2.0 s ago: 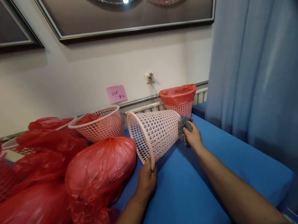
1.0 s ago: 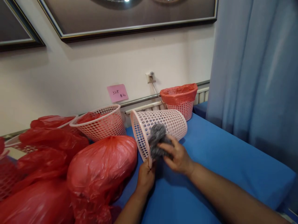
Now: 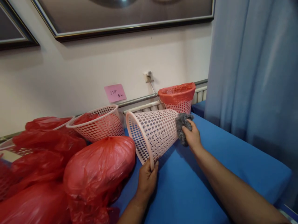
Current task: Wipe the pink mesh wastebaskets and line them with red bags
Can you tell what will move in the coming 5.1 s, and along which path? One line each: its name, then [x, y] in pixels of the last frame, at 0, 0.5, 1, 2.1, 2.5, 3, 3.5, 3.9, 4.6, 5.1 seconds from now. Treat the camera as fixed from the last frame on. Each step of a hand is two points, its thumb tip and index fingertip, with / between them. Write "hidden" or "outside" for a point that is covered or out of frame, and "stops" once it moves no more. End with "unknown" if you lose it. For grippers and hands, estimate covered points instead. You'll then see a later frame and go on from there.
gray cleaning cloth: [183, 127] [185, 129] [162, 134] [156, 148] [184, 127] [174, 126] [156, 146] [183, 128] [183, 128] [172, 127]
left hand: [159, 161]/[160, 154] [158, 160]/[160, 154] [154, 160]/[155, 155] [161, 165]/[161, 164] [158, 161]/[159, 154] [159, 162]/[161, 155] [159, 161]/[159, 159] [160, 161]/[162, 155] [162, 165]/[162, 157] [156, 160]/[157, 154]
right hand: [181, 127]/[183, 120] [184, 127]/[185, 120] [170, 144]/[166, 133] [161, 168]/[152, 157] [183, 126]/[185, 120] [177, 134]/[175, 124] [161, 166]/[153, 154] [182, 127]/[185, 119] [182, 128]/[183, 121] [175, 136]/[173, 126]

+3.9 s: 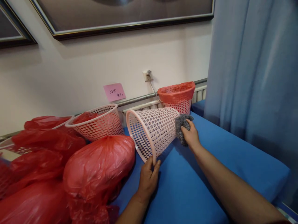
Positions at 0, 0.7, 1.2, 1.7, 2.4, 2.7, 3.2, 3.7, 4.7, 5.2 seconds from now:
gray cleaning cloth: [183, 127] [182, 128] [171, 126] [152, 148] [152, 146] [183, 127] [168, 128] [151, 149] [181, 129] [177, 128]
left hand: [160, 160]/[161, 154] [161, 164]/[161, 156] [155, 159]/[157, 153] [156, 161]/[157, 162] [154, 160]/[153, 155] [156, 160]/[157, 152] [151, 157]/[152, 152] [156, 161]/[158, 160] [158, 160]/[159, 154] [154, 158]/[155, 152]
right hand: [181, 126]/[184, 119] [181, 127]/[182, 120] [174, 135]/[172, 125] [158, 169]/[148, 159] [158, 165]/[147, 157] [182, 126]/[184, 119] [171, 139]/[168, 128] [156, 169]/[145, 159] [179, 128]/[181, 120] [177, 131]/[178, 122]

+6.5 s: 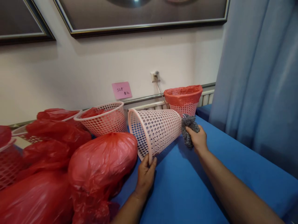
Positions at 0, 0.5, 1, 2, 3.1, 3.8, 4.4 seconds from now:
gray cleaning cloth: [189, 129] [182, 124] [173, 128] [159, 147] [162, 141] [164, 136] [170, 130]
left hand: [156, 158]/[157, 150] [164, 160]/[165, 158] [164, 159]/[165, 155] [156, 156]/[157, 147] [161, 162]/[161, 154] [160, 160]/[162, 153] [160, 160]/[164, 155]
right hand: [186, 127]/[189, 126] [178, 130]/[187, 120] [169, 139]/[173, 126] [166, 158]/[160, 149] [165, 155]/[162, 142] [166, 151]/[165, 137] [171, 142]/[171, 129]

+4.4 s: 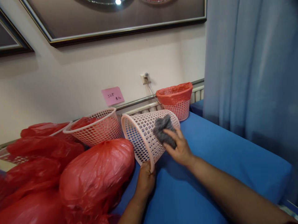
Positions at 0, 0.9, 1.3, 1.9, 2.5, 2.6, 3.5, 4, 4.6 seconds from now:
gray cleaning cloth: [164, 131] [154, 151] [180, 127] [180, 128] [162, 136] [177, 127] [173, 127] [182, 127] [157, 144]
left hand: [158, 163]/[162, 157] [156, 166]/[157, 161] [157, 166]/[159, 158] [155, 164]/[157, 159] [152, 164]/[154, 158] [156, 165]/[157, 158] [159, 166]/[161, 159] [155, 163]/[156, 158] [152, 162]/[152, 155]
right hand: [167, 144]/[165, 131] [161, 171]/[153, 160] [178, 128]/[180, 120] [179, 127]/[181, 120] [168, 147]/[164, 137] [178, 130]/[178, 122] [174, 134]/[174, 123] [181, 127]/[182, 120] [166, 154]/[159, 144]

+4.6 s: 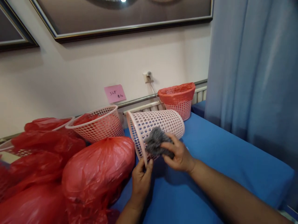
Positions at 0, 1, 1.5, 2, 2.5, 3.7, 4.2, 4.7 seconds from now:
pink mesh wastebasket: [154, 133] [153, 136] [151, 135] [154, 134] [154, 134] [152, 135] [152, 133] [148, 136]
gray cleaning cloth: [157, 143] [171, 127] [184, 131] [164, 135] [157, 148] [183, 131] [154, 150] [173, 132]
left hand: [152, 160]/[153, 154] [161, 170]/[164, 161] [157, 162]/[157, 155] [151, 159]/[152, 153] [160, 164]/[161, 157] [157, 163]/[159, 160] [156, 162]/[158, 158] [160, 163]/[161, 154]
right hand: [166, 153]/[160, 143] [173, 139]/[172, 127] [182, 126]/[183, 121] [168, 145]/[165, 135] [162, 165]/[154, 153] [180, 127]/[182, 120] [161, 164]/[153, 154] [173, 135]/[174, 126]

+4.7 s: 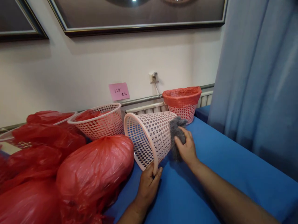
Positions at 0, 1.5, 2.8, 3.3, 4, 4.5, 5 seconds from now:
pink mesh wastebasket: [151, 138] [157, 138] [157, 139] [156, 140] [158, 141] [163, 141] [157, 142]
gray cleaning cloth: [177, 136] [165, 149] [169, 144] [188, 135] [192, 137] [169, 146] [179, 135]
left hand: [162, 168]/[163, 158] [166, 171]/[167, 162] [163, 173]/[167, 162] [166, 174]/[167, 164] [164, 180]/[171, 166] [170, 180]/[170, 162] [162, 181]/[169, 167]
right hand: [177, 140]/[179, 130] [168, 166]/[163, 153] [172, 156]/[170, 143] [187, 132]/[189, 126] [190, 128]/[191, 123] [174, 163]/[169, 151] [180, 144]/[180, 132]

